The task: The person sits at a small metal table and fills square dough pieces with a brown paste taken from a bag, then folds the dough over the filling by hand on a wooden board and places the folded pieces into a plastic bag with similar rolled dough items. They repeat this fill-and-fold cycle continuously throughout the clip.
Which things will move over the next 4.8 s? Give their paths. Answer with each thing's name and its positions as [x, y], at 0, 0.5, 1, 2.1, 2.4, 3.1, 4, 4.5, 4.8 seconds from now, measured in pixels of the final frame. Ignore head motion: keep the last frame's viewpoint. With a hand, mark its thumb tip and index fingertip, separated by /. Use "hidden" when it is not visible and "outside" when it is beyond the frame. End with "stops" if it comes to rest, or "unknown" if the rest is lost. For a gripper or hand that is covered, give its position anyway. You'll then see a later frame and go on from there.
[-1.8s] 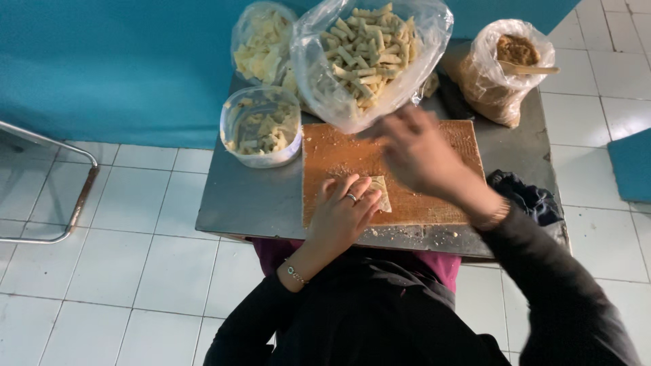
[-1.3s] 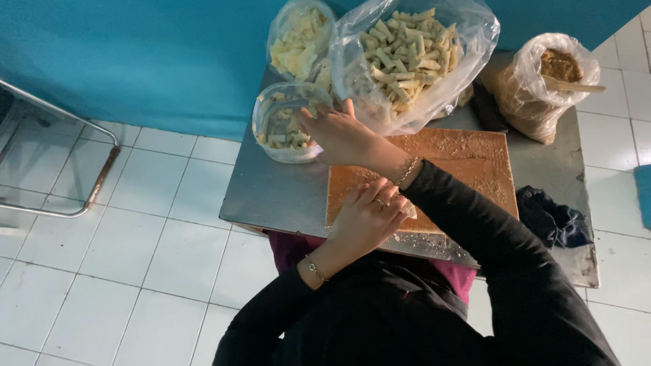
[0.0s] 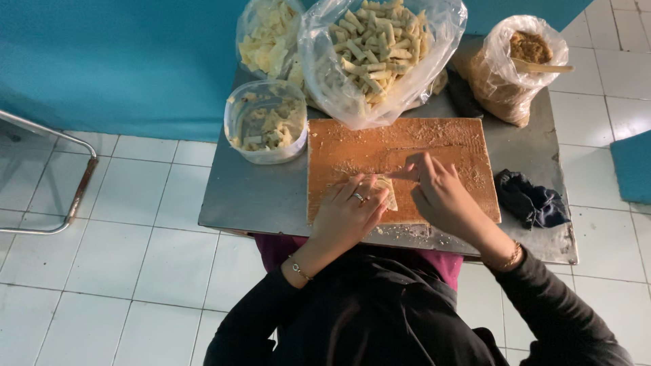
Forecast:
small beige spoon: [537, 67] [537, 67] [537, 67] [537, 67] [537, 67] [537, 67] [535, 61] [487, 131] [410, 184]
left hand: [382, 208]/[384, 188] [381, 207]/[383, 188] [381, 206]/[384, 188] [383, 207]/[371, 174] [383, 206]/[372, 173] [371, 198]/[374, 175] [376, 202]/[376, 179] [357, 191]/[366, 174] [355, 197]/[372, 181]
right hand: [414, 188]/[410, 161] [412, 205]/[395, 183] [402, 207]/[383, 187] [415, 210]/[391, 188] [416, 201]/[400, 182] [396, 150]/[392, 144] [572, 58]/[561, 73] [541, 135]/[543, 132] [444, 192]/[446, 195]

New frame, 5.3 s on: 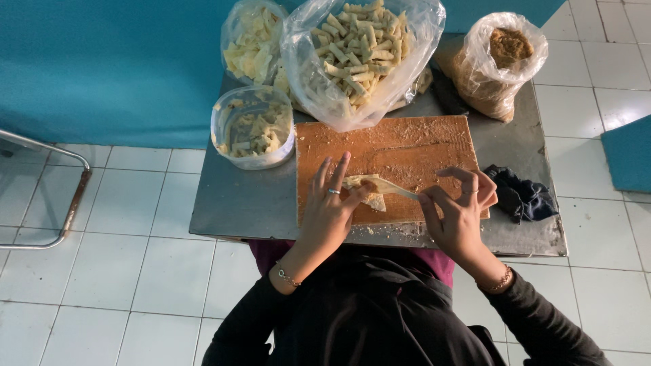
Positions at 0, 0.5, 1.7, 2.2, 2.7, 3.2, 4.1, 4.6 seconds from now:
small beige spoon: [391, 187] [409, 173] [514, 65] stops
left hand: [349, 203]/[370, 187] [355, 193]/[351, 190] [352, 185]/[350, 181] [360, 187]/[368, 170] [357, 194]/[360, 178] [351, 198]/[358, 190] [363, 194]/[359, 186] [357, 192]/[357, 186]
right hand: [421, 196]/[425, 197] [449, 178]/[448, 188] [384, 212]/[384, 204] [386, 200]/[372, 192] [377, 196]/[367, 186] [361, 210]/[364, 193] [357, 203]/[366, 190] [363, 199]/[367, 193]

